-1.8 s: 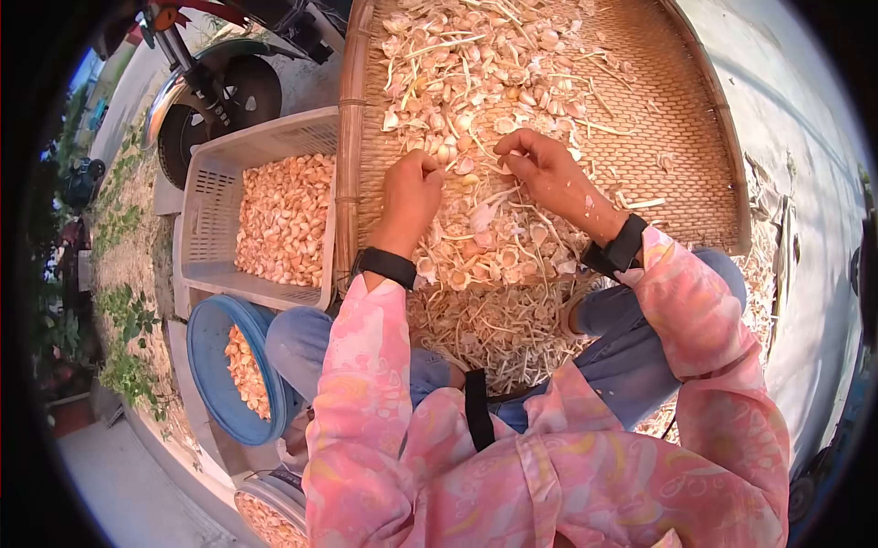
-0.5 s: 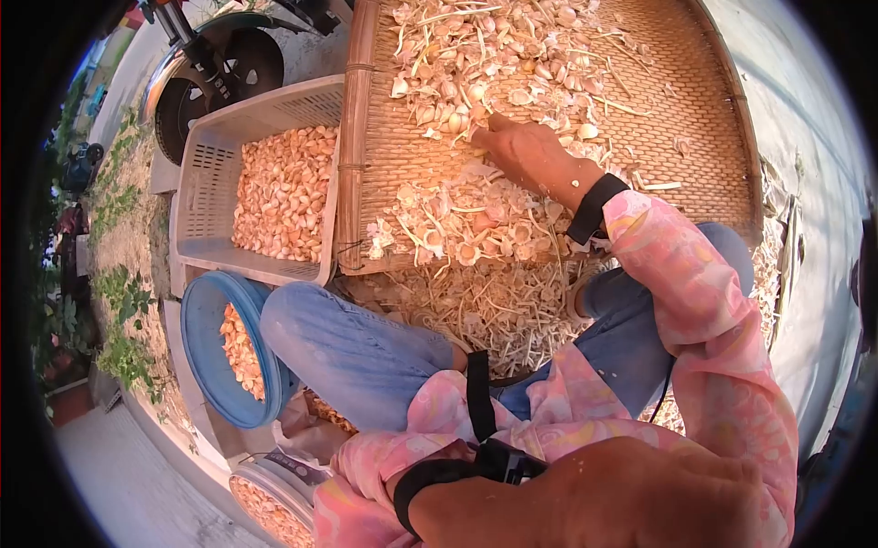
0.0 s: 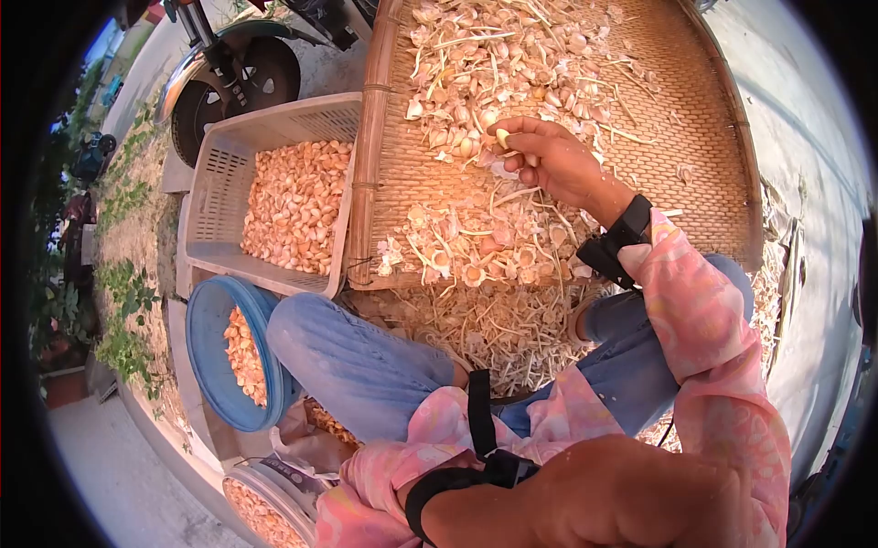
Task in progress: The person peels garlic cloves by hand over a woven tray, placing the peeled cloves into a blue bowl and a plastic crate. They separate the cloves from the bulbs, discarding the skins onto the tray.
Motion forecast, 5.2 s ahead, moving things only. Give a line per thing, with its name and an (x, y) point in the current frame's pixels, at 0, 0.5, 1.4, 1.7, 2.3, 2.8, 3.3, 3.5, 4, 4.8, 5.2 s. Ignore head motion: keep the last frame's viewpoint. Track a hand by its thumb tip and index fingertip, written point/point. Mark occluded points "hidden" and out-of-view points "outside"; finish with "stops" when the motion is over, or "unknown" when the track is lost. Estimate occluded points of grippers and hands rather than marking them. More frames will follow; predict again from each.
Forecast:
cream garlic clove: (502, 137) (532, 181) (522, 190) (497, 196) hidden hidden hidden hidden hidden hidden hidden
small white garlic clove: hidden hidden hidden hidden hidden hidden (535, 173) (427, 156) hidden hidden hidden
pale garlic clove: hidden hidden hidden hidden hidden hidden hidden hidden hidden (545, 171) (526, 180)
right hand: (509, 139)/(495, 136) (522, 153)/(501, 153) (534, 168)/(520, 174) (519, 198)/(510, 191) (585, 168)/(579, 162) (579, 169)/(588, 149) (577, 145)/(562, 127) (574, 156)/(559, 132) (787, 446)/(777, 437) (797, 275)/(764, 293) (530, 184)/(553, 187)

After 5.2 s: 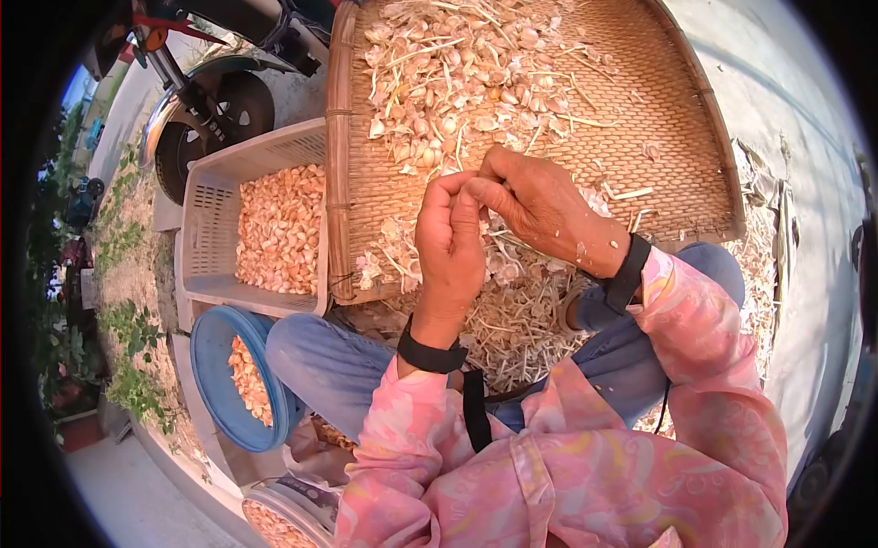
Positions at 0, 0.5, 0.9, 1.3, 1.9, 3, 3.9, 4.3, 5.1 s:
pale garlic clove: (479, 182) (448, 200) (367, 226) hidden hidden hidden hidden hidden hidden
small garlic clove: hidden hidden hidden hidden (478, 182) (399, 200) hidden hidden hidden
whitish garlic clove: hidden hidden hidden hidden hidden hidden hidden (451, 185) (454, 251)
left hand: (471, 188)/(481, 179) (445, 204)/(447, 188) (337, 208)/(358, 200) (428, 181)/(425, 170) (467, 191)/(474, 172) (394, 198)/(403, 187) (449, 183)/(444, 170) (451, 198)/(443, 184) (452, 264)/(460, 205)
right hand: (472, 186)/(500, 185) (502, 160)/(523, 164) (488, 153)/(484, 139) (474, 167)/(483, 164) (487, 154)/(499, 164) (401, 206)/(405, 210) (491, 179)/(500, 174) (465, 192)/(467, 182) (456, 155)/(442, 141)

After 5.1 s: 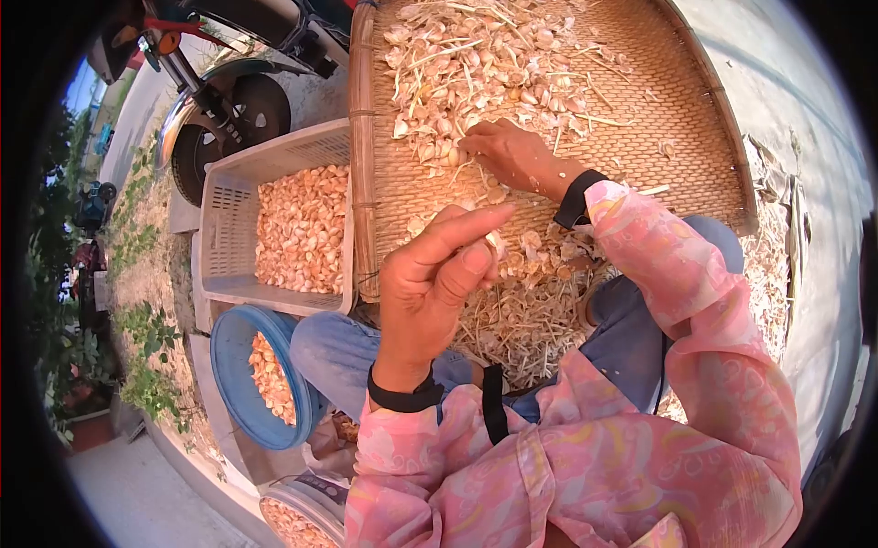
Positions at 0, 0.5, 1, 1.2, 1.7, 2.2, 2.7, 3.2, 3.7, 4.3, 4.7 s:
tan garlic clove: hidden hidden (501, 156) (496, 152) (487, 165) (495, 178) (473, 173) (447, 205) hidden hidden hidden
left hand: (493, 257)/(498, 202) outside outside outside unknown
right hand: (480, 155)/(466, 141) (516, 175)/(514, 162) (502, 157)/(499, 144) (502, 152)/(498, 136) (489, 174)/(485, 160) (499, 186)/(494, 173) (479, 175)/(473, 162) (480, 166)/(470, 155) (466, 159)/(448, 136) (465, 180)/(451, 169) (451, 193)/(437, 176)

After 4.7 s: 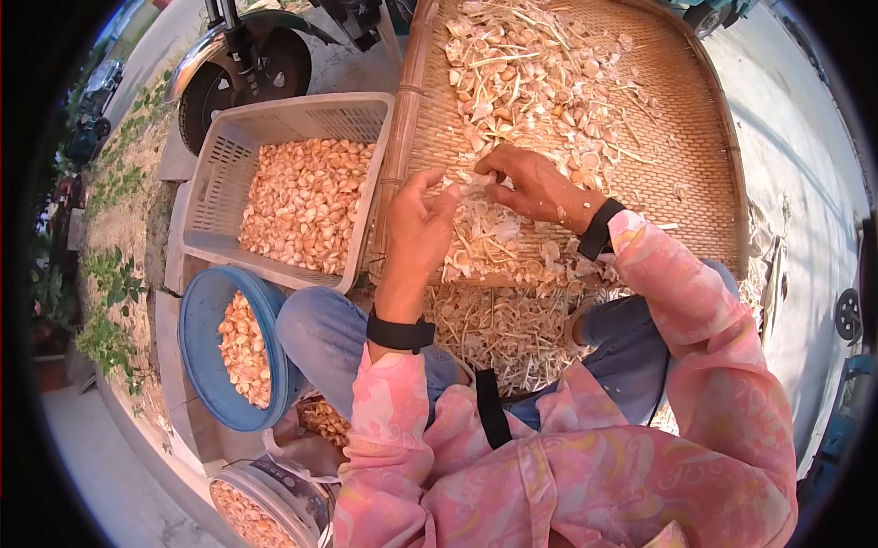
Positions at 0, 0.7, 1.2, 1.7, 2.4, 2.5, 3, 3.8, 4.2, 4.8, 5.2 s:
papery garlic clove: hidden hidden (553, 193) (550, 200) (557, 221) (558, 206) (536, 213) hidden hidden hidden hidden
yellowish garlic clove: hidden hidden hidden hidden hidden hidden hidden hidden hidden (559, 186) (537, 206)
left hand: (456, 188)/(443, 175) (552, 187)/(555, 193) (548, 195)/(552, 193) (553, 206)/(545, 198) (528, 229)/(523, 224) (527, 226)/(529, 224) (528, 217)/(533, 210) (467, 191)/(475, 176) (504, 202)/(498, 173) (538, 208)/(550, 195) (540, 212)/(536, 195)
right hand: (494, 188)/(483, 169) (563, 202)/(550, 175) (558, 205)/(550, 183) (554, 210)/(555, 194) (558, 227)/(556, 216) (557, 216)/(555, 206) (548, 220)/(547, 210) (534, 258)/(542, 249) (551, 213)/(553, 209) (578, 190)/(575, 188) (560, 209)/(554, 200)

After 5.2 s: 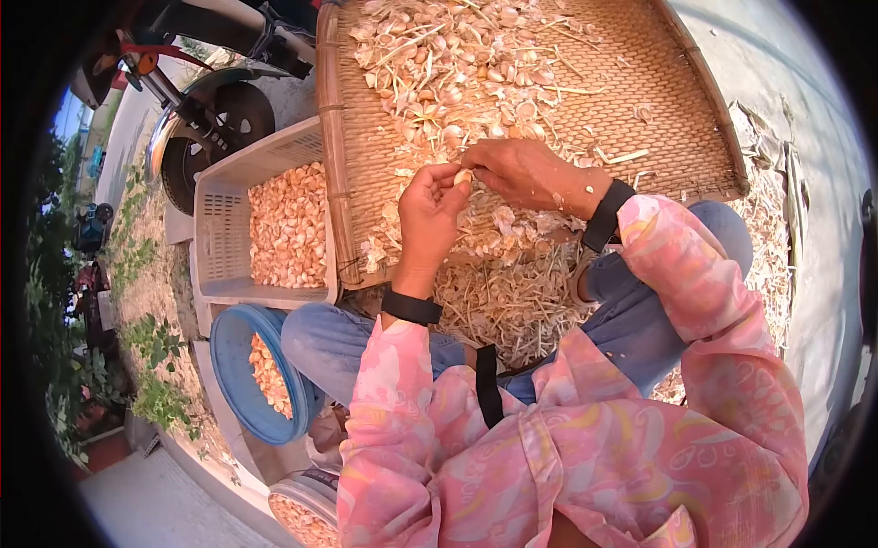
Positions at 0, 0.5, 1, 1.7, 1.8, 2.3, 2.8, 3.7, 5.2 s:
yellowish garlic clove: (462, 177) (461, 196) hidden hidden hidden hidden hidden hidden hidden
brown-tipped garlic clove: hidden hidden hidden (456, 179) (457, 180) (460, 249) (371, 242) (280, 239) hidden
small beige garlic clove: hidden hidden hidden hidden hidden (463, 180) (452, 212) (443, 195) hidden
left hand: (466, 182)/(460, 167) (465, 201)/(462, 188) (445, 171)/(442, 155) (451, 188)/(448, 167) (453, 190)/(454, 171) (441, 266)/(457, 224) outside (278, 248)/(275, 222) (277, 297)/(281, 288)
right hand: (483, 173)/(478, 165) (468, 187)/(483, 179) (489, 225)/(490, 216) (459, 186)/(463, 185) (463, 190)/(470, 189) (460, 184)/(465, 182) (454, 218)/(457, 211) (447, 198)/(443, 189) (492, 188)/(484, 177)

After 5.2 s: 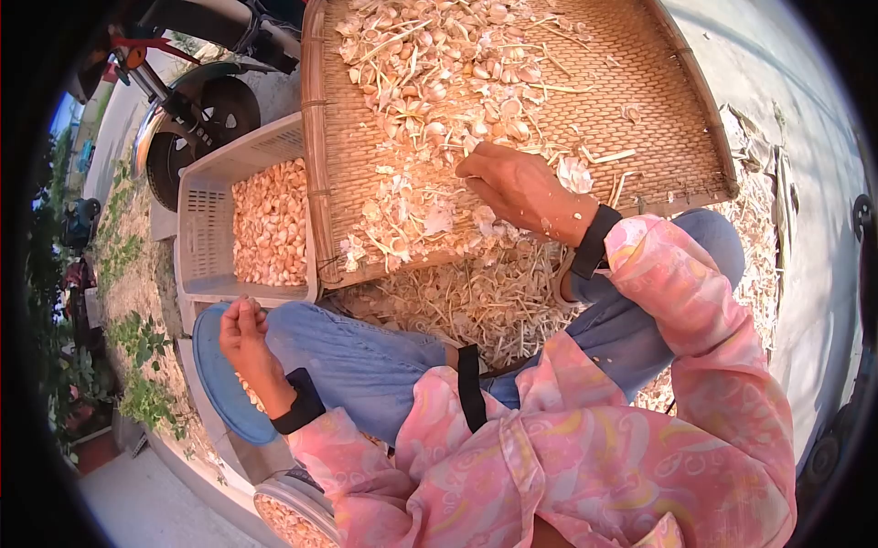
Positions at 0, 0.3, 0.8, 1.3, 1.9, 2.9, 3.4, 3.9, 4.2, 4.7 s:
white-skinned garlic clove: hidden hidden (457, 162) (441, 181) hidden hidden hidden hidden hidden hidden
pinkish garlic clove: hidden hidden hidden hidden hidden hidden (397, 162) (304, 225) hidden hidden
left hand: (256, 296)/(260, 287) (265, 291)/(264, 282) (467, 171)/(460, 156) (445, 182)/(443, 177) (277, 210)/(268, 195) (427, 158)/(433, 148) (386, 159)/(394, 147) (282, 216)/(301, 205) (353, 190)/(351, 175) (437, 179)/(431, 171)
right hand: (473, 186)/(465, 175) (488, 168)/(476, 156) (505, 127)/(501, 117) (463, 198)/(470, 186) (481, 162)/(481, 150) (480, 163)/(478, 156) (451, 177)/(448, 168) (427, 186)/(415, 164) (443, 227)/(440, 217) (433, 171)/(450, 168)

